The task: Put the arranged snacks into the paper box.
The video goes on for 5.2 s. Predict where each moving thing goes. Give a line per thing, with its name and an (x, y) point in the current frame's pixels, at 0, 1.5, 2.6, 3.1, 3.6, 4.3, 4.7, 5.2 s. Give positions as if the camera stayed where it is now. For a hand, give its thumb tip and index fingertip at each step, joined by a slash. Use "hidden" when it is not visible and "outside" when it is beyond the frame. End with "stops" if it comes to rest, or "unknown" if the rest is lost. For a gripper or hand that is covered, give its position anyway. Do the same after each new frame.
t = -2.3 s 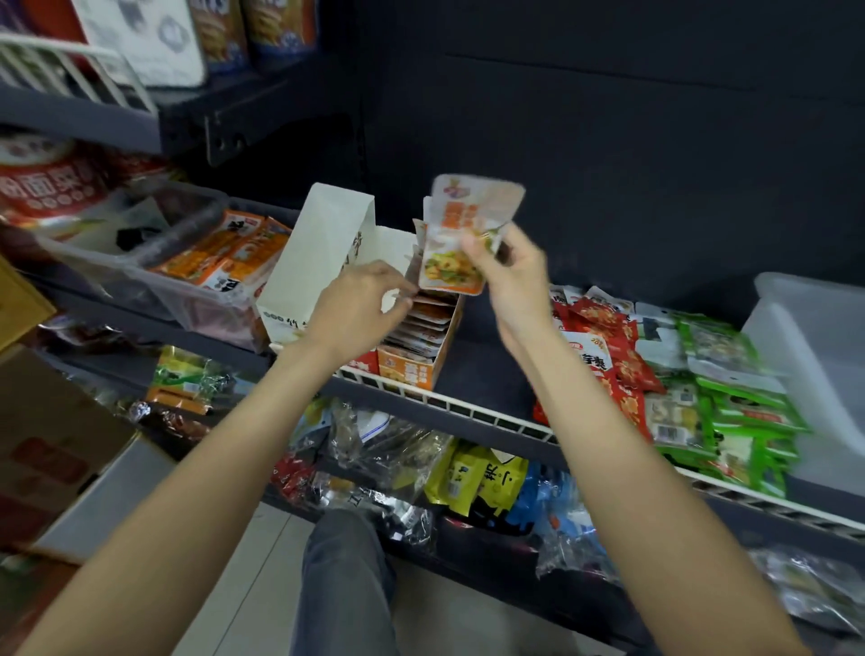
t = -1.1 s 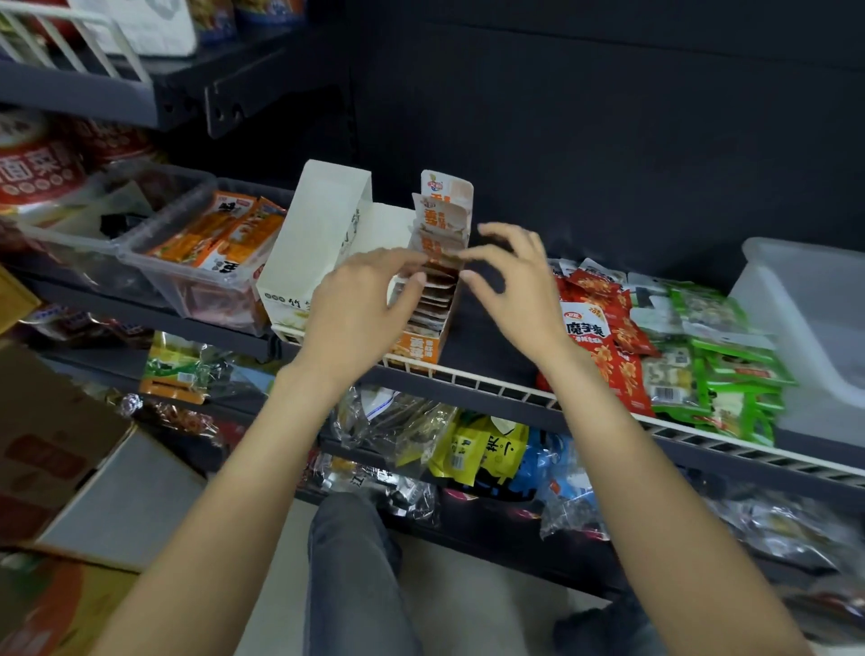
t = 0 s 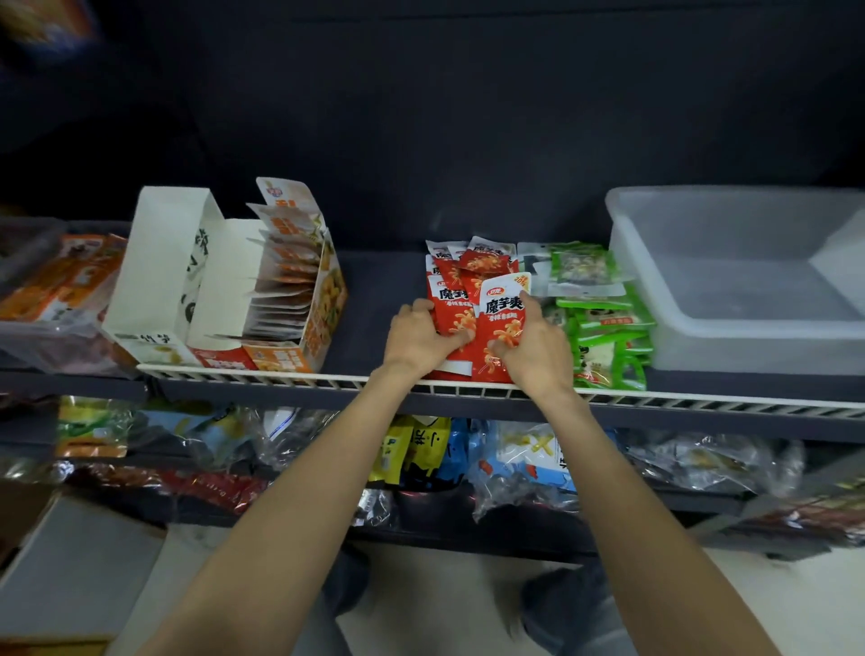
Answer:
red konjac snack packet: (453, 308) (134, 239) hidden (198, 333) (198, 333) (198, 333) (198, 333) hidden
red konjac snack packet: (454, 363) (151, 323) (71, 292) (59, 302) (147, 232) (185, 293) hidden hidden
red konjac snack packet: (501, 325) (274, 184) (140, 265) (162, 231) (180, 315) (183, 314) (183, 314) hidden
left hand: (472, 331)/(432, 305) (114, 249)/(118, 238) (126, 287)/(93, 245) (65, 304)/(47, 276) (129, 210)/(148, 187) (167, 253)/(186, 238) (151, 323)/(170, 252) (457, 341)/(473, 302)
right hand: (491, 339)/(526, 289) (278, 212)/(288, 188) (137, 240)/(170, 199) (178, 208)/(190, 193) (189, 303)/(202, 299) (199, 290)/(208, 292) (198, 274)/(195, 281) (497, 338)/(490, 314)

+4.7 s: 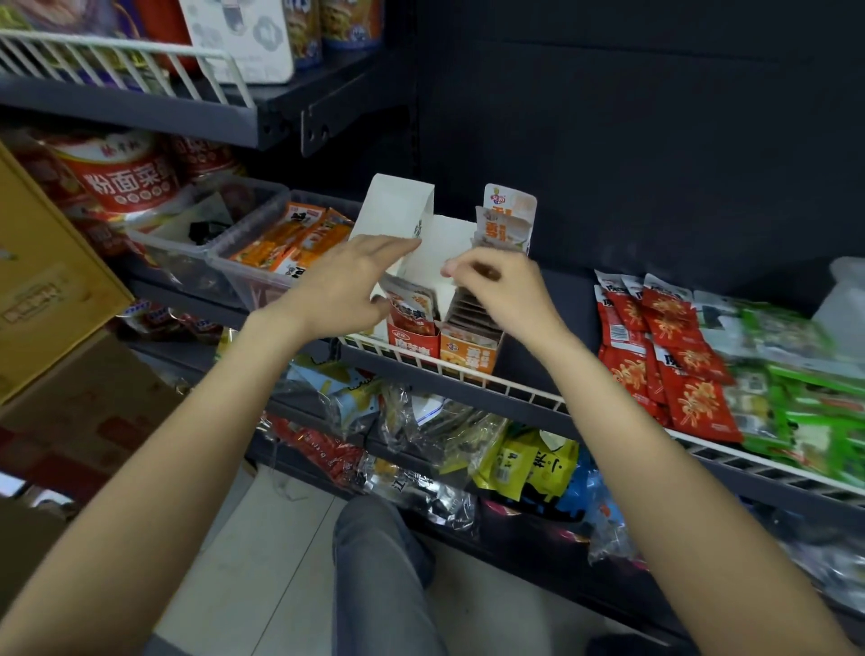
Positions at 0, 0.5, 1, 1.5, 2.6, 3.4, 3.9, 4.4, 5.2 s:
red konjac snack packet: hidden hidden (595, 365) (582, 352) (618, 300) (415, 260) (412, 311) hidden hidden
red konjac snack packet: hidden hidden (656, 385) (647, 362) (671, 349) (577, 210) (427, 237) hidden hidden
left hand: (386, 299)/(415, 239) (671, 384)/(694, 348) (596, 390)/(585, 333) (599, 353)/(585, 334) (614, 296)/(617, 276) (404, 243)/(399, 248) (412, 290)/(408, 290) (421, 244)/(434, 229) (636, 303)/(620, 283)
right hand: (449, 265)/(439, 270) (696, 389)/(689, 362) (653, 399)/(649, 367) (656, 377)/(644, 377) (671, 341)/(689, 328) (612, 210)/(618, 183) (442, 224)/(445, 231) (451, 263)/(437, 256) (641, 371)/(691, 327)

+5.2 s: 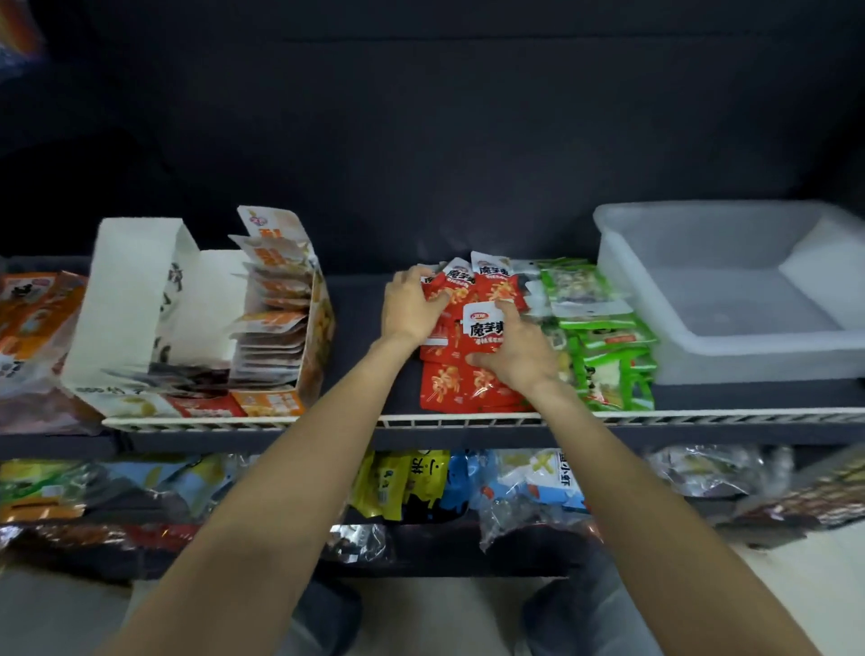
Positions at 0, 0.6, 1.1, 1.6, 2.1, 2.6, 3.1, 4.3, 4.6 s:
red konjac snack packet: (446, 287) (424, 342) (418, 332) (114, 272) (189, 337) hidden hidden hidden hidden
red konjac snack packet: (485, 345) (486, 348) (482, 347) (378, 312) (215, 247) (89, 352) hidden hidden hidden
red konjac snack packet: hidden hidden hidden hidden hidden (397, 313) (397, 313) (412, 326) (385, 348)
red konjac snack packet: hidden (496, 283) (496, 283) (496, 283) (496, 283) (496, 283) (496, 283) (466, 317) (484, 328)
left hand: (446, 291)/(431, 274) (435, 354)/(407, 311) (419, 339)/(402, 313) (146, 283)/(123, 253) (167, 345)/(179, 333) (158, 399)/(168, 351) (107, 377)/(155, 358) (430, 334)/(405, 309) (384, 356)/(360, 323)
right hand: (464, 358)/(498, 302) (464, 356)/(497, 309) (485, 329)/(497, 301) (405, 313)/(415, 297) (272, 252)/(289, 228) (161, 311)/(169, 318) (244, 307)/(231, 307) (453, 334)/(446, 295) (475, 335)/(499, 266)

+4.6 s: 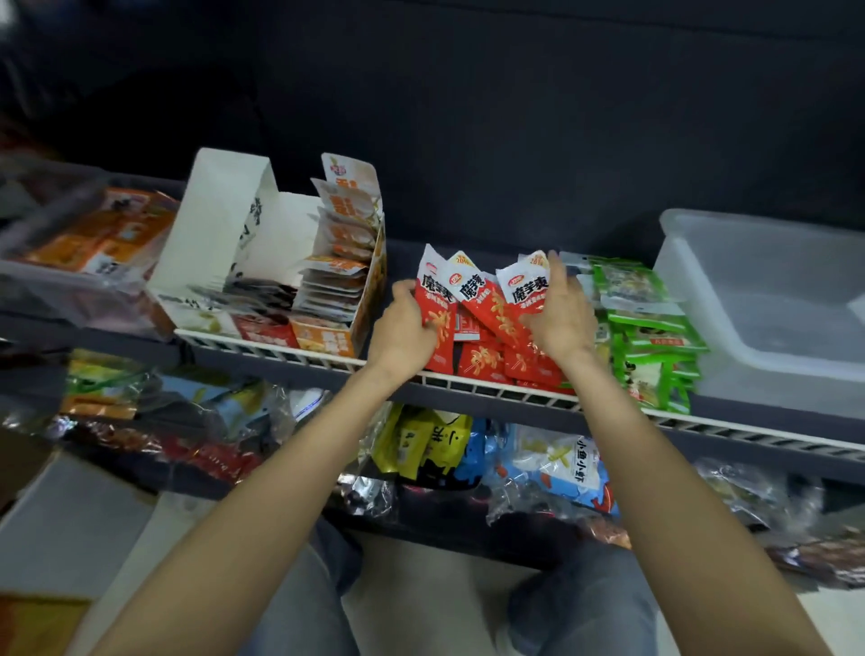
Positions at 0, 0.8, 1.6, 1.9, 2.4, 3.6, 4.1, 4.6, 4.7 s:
red konjac snack packet: (435, 308) (239, 198) hidden hidden hidden hidden hidden hidden hidden
red konjac snack packet: (531, 308) (454, 212) (230, 193) hidden hidden hidden hidden hidden hidden
red konjac snack packet: hidden (460, 313) (460, 313) (460, 313) (460, 313) (462, 299) (245, 182) (257, 274) hidden
red konjac snack packet: hidden hidden hidden hidden hidden (530, 328) (423, 280) (386, 169) (353, 156)
left hand: (433, 317)/(415, 282) (229, 203)/(226, 171) (233, 275)/(257, 271) (230, 276)/(245, 276) (414, 290)/(433, 264) (443, 301)/(437, 291) (253, 189)/(247, 180) (250, 270)/(265, 261) (253, 274)/(266, 260)
right hand: (522, 314)/(557, 251) (460, 210)/(491, 174) (246, 159)/(253, 152) (256, 237)/(268, 243) (452, 259)/(439, 252) (532, 299)/(537, 302) (434, 246)/(460, 222) (419, 167)/(429, 151) (386, 153)/(393, 143)

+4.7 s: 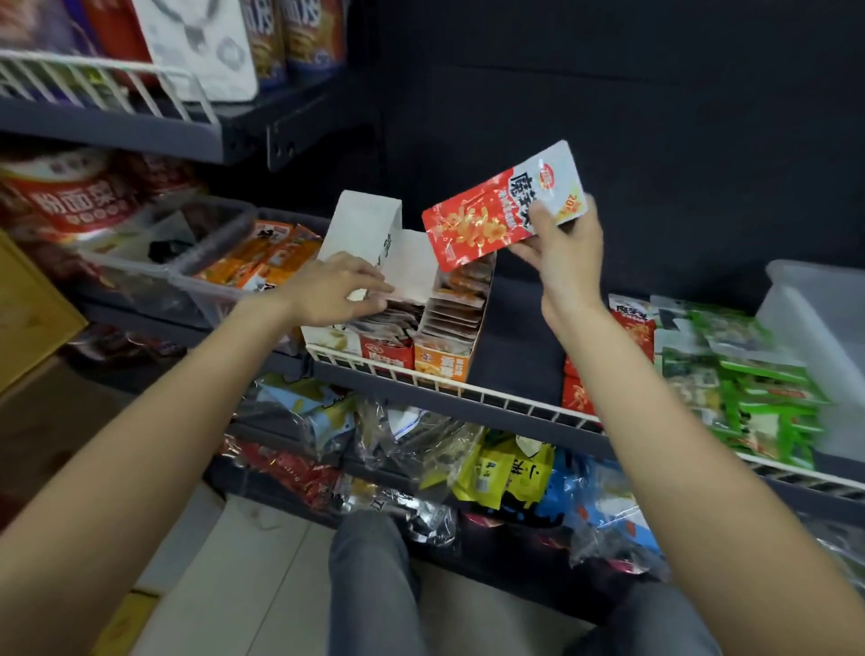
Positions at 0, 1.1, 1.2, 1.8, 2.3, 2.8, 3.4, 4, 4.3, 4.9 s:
red konjac snack packet: hidden hidden hidden (575, 345) (545, 346) (523, 264) (417, 247) hidden hidden hidden
red konjac snack packet: hidden hidden hidden (615, 378) (608, 370) (627, 321) (577, 196) (433, 180) (401, 241) hidden
left hand: (388, 301)/(393, 289) (440, 295)/(451, 277) (522, 322)/(535, 303) (595, 361)/(557, 318) (545, 344)/(530, 327) (526, 277)/(522, 232) (410, 253)/(408, 253) (400, 290)/(411, 274) (397, 292)/(397, 297) (412, 285)/(421, 277)
right hand: (535, 203)/(543, 195) (506, 276)/(495, 264) (562, 306)/(552, 297) (605, 378)/(604, 349) (619, 381)/(613, 336) (643, 310)/(660, 309) (555, 228)/(592, 191) (437, 193)/(442, 170) (405, 230)/(407, 212) (450, 245)/(437, 241)

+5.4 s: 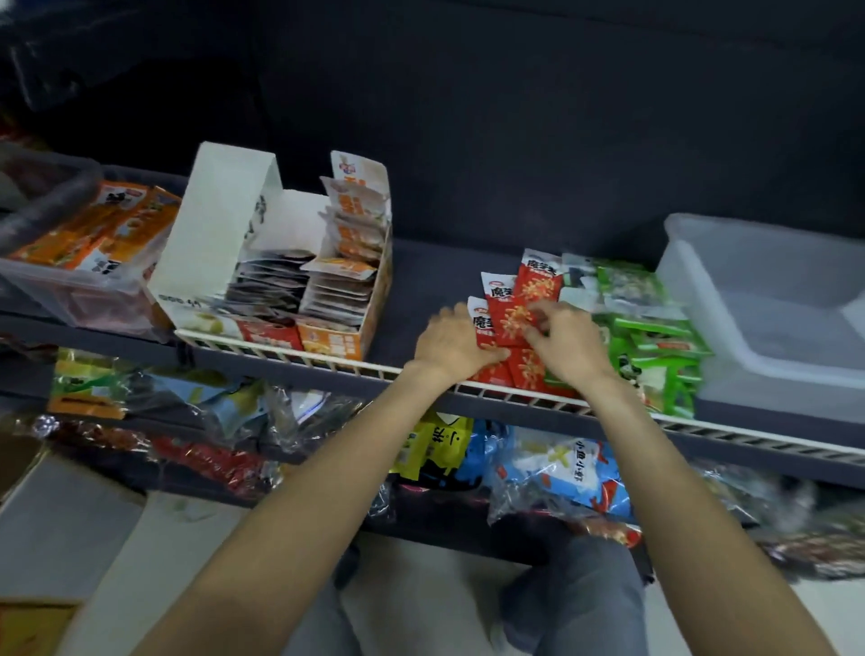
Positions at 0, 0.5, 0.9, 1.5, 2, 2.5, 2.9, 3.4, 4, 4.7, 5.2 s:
red konjac snack packet: (488, 341) (440, 319) (452, 288) (251, 148) (278, 188) hidden hidden hidden hidden hidden hidden
red konjac snack packet: (510, 311) (497, 324) (515, 329) (457, 180) (415, 158) (377, 143) (269, 172) hidden hidden hidden hidden
red konjac snack packet: hidden hidden hidden (513, 353) (513, 353) (513, 353) (513, 353) (520, 353) (527, 352) (452, 320) (470, 315)
red konjac snack packet: (538, 279) (538, 279) (538, 279) (538, 279) (538, 279) (538, 279) (538, 279) (538, 279) (536, 280) (503, 320) (533, 323)
left hand: (508, 352)/(465, 312) (436, 339)/(416, 302) (437, 283)/(424, 269) (237, 142)/(241, 123) (269, 183)/(270, 153) (267, 247)/(283, 232) (254, 242)/(269, 240) (252, 226)/(265, 208) (539, 360)/(518, 310) (468, 334)/(419, 274) (459, 324)/(458, 283)
right hand: (524, 323)/(527, 305) (481, 339)/(492, 326) (507, 321)/(544, 255) (480, 165)/(499, 142) (446, 154)/(472, 137) (410, 139)/(426, 121) (281, 146)/(276, 124) (336, 206)/(322, 193) (536, 293)/(529, 279) (488, 316)/(507, 296) (542, 308)/(537, 281)

